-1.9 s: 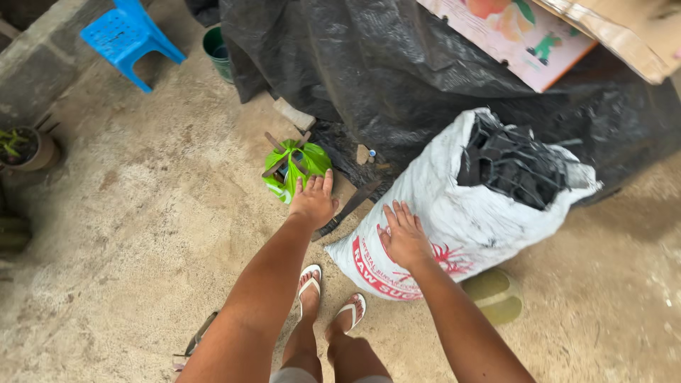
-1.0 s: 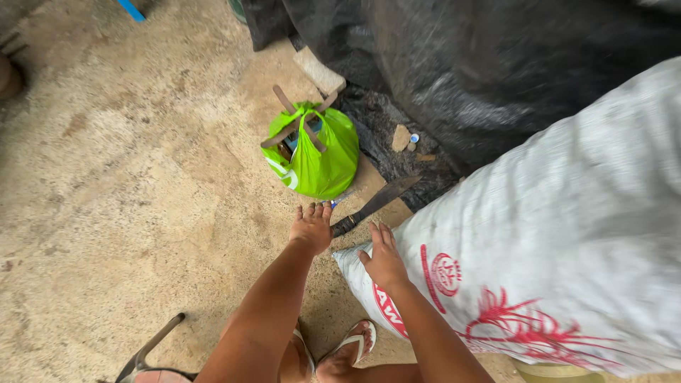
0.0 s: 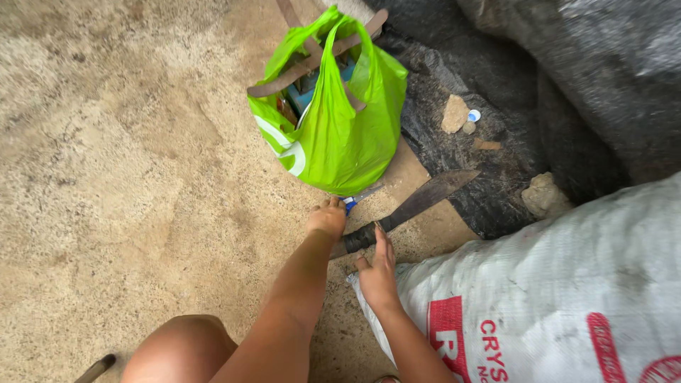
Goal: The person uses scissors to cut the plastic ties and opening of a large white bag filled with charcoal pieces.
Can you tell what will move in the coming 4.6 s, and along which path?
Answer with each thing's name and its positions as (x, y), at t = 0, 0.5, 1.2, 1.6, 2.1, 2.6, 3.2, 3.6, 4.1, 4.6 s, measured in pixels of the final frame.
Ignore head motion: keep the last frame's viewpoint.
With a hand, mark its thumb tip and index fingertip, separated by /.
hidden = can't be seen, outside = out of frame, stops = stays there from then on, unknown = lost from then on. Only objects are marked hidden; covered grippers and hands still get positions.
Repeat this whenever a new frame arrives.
blue-handled scissors: (352, 201) (354, 202) (360, 228) (444, 260) hidden hidden hidden hidden hidden hidden
left hand: (337, 215)/(340, 201) (340, 210)/(340, 202) (341, 238)/(340, 236) (425, 266)/(409, 278) outside unknown
right hand: (358, 257)/(379, 226) (360, 260)/(381, 230) (379, 272)/(404, 236) (446, 311)/(476, 260) outside unknown

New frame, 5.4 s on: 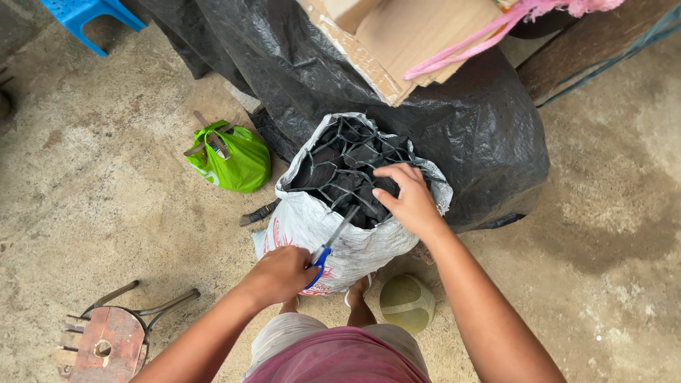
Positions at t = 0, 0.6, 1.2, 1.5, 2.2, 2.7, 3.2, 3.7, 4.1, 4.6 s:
blue-handled scissors: (329, 245) (327, 257) (327, 255) (327, 254) (335, 259) (345, 248) (346, 239) (334, 240) (307, 237) (300, 235)
left hand: (317, 272)/(305, 274) (326, 277)/(334, 283) (333, 278)/(342, 286) (332, 278)/(340, 287) (337, 278)/(352, 288) (352, 265)/(367, 273) (354, 251)/(368, 259) (343, 256)/(351, 263) (312, 250)/(331, 259) (302, 247)/(325, 256)
right hand: (377, 193)/(377, 177) (344, 202)/(344, 200) (364, 201)/(355, 204) (352, 212)/(335, 203) (346, 203)/(342, 201) (352, 207)/(347, 205) (353, 214)/(347, 211) (360, 212)/(360, 212) (333, 192)/(335, 174) (323, 193)/(328, 194)

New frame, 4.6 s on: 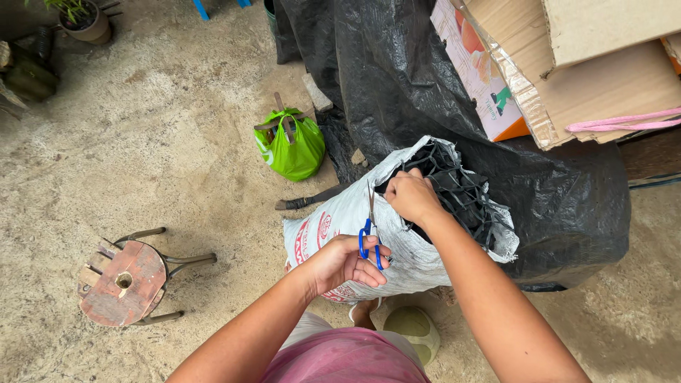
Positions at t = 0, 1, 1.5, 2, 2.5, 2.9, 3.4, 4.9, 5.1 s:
blue-handled scissors: (371, 226) (391, 218) (392, 216) (392, 220) (394, 211) (393, 212) (380, 199) (375, 199) (375, 197)
left hand: (373, 238)/(387, 253) (392, 232)/(404, 247) (393, 232)/(399, 243) (395, 238)/(398, 248) (394, 228)/(399, 242) (393, 234)/(394, 243) (383, 215)/(386, 228) (375, 220)/(378, 231) (376, 218)/(380, 228)
right hand: (389, 196)/(392, 199) (409, 181)/(411, 183) (408, 187)/(411, 190) (409, 190)/(413, 192) (410, 194)/(412, 196) (413, 193)/(414, 193) (424, 176)/(427, 182) (431, 178)/(425, 170) (432, 166)/(433, 161)

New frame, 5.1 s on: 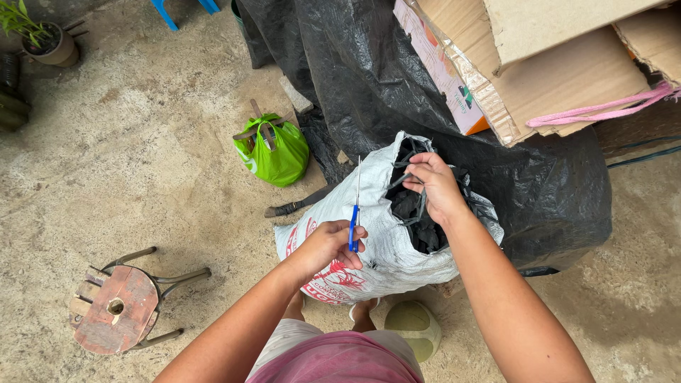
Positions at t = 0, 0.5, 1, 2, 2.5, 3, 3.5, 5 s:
blue-handled scissors: (355, 207) (361, 202) (378, 190) (367, 168) (367, 167) (372, 169) (346, 156) (358, 168)
left hand: (358, 230)/(364, 238) (363, 225)/(370, 234) (381, 205)/(377, 195) (371, 189)/(370, 184) (368, 188)/(365, 185) (371, 192)/(369, 188) (347, 177)/(346, 175) (364, 188)/(356, 195)
right hand: (411, 167)/(412, 162) (398, 173)/(398, 167) (405, 177)/(404, 165) (386, 201)/(395, 172) (380, 201)/(385, 200) (381, 194)/(379, 190) (397, 193)/(397, 191) (401, 175)/(406, 175)

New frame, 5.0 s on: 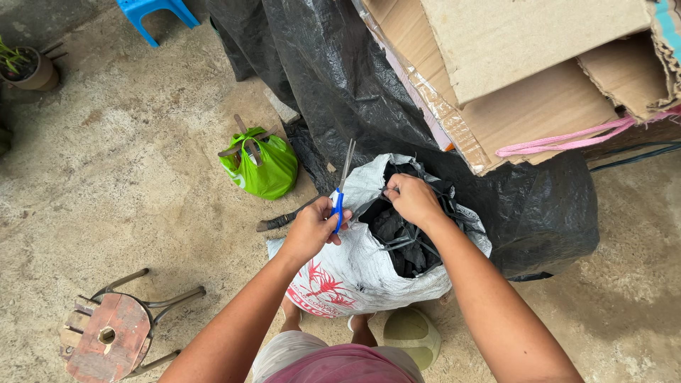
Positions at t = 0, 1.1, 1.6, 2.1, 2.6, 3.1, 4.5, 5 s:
blue-handled scissors: (340, 191) (352, 168) (363, 155) (365, 161) (381, 169) (373, 191) (369, 165) (379, 181)
left hand: (348, 212)/(340, 219) (358, 188)/(352, 192) (375, 177)/(366, 178) (369, 184)/(365, 182) (383, 192)/(379, 187) (374, 215)/(372, 207) (368, 188)/(360, 183) (374, 200)/(367, 197)
right hand: (387, 193)/(392, 191) (391, 163)/(389, 180) (374, 193)/(382, 178) (381, 192)/(379, 181) (392, 172)/(390, 182) (421, 162)/(399, 182) (379, 188)/(379, 185) (381, 178)/(384, 176)

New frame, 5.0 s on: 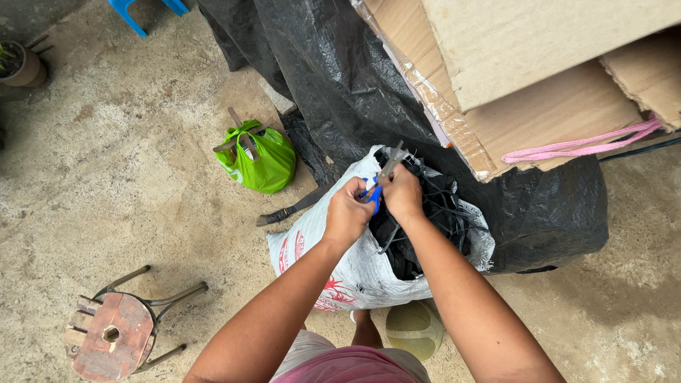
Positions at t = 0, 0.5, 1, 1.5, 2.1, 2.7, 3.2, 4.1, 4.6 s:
blue-handled scissors: (379, 181) (365, 174) (346, 181) (330, 164) (338, 167) (309, 195) (311, 199) (254, 202) (187, 211)
large white sack of charcoal: (381, 232) (384, 233) (387, 236) (389, 234) (391, 237) (383, 249) (362, 275) (301, 290) (270, 272)
left hand: (374, 201)/(367, 198) (368, 197)/(363, 195) (367, 205)/(359, 197) (353, 190)/(346, 184) (361, 188)/(354, 181) (329, 218)/(322, 207) (320, 222)/(301, 217) (245, 223)/(236, 213) (185, 235)/(176, 229)
right hand: (380, 176)/(384, 174) (383, 184)/(385, 186) (399, 186)/(400, 178) (474, 220)/(487, 213) (470, 239)/(470, 240) (454, 261)/(455, 262) (438, 297)/(438, 293) (388, 303)/(387, 294) (364, 248)/(365, 249)

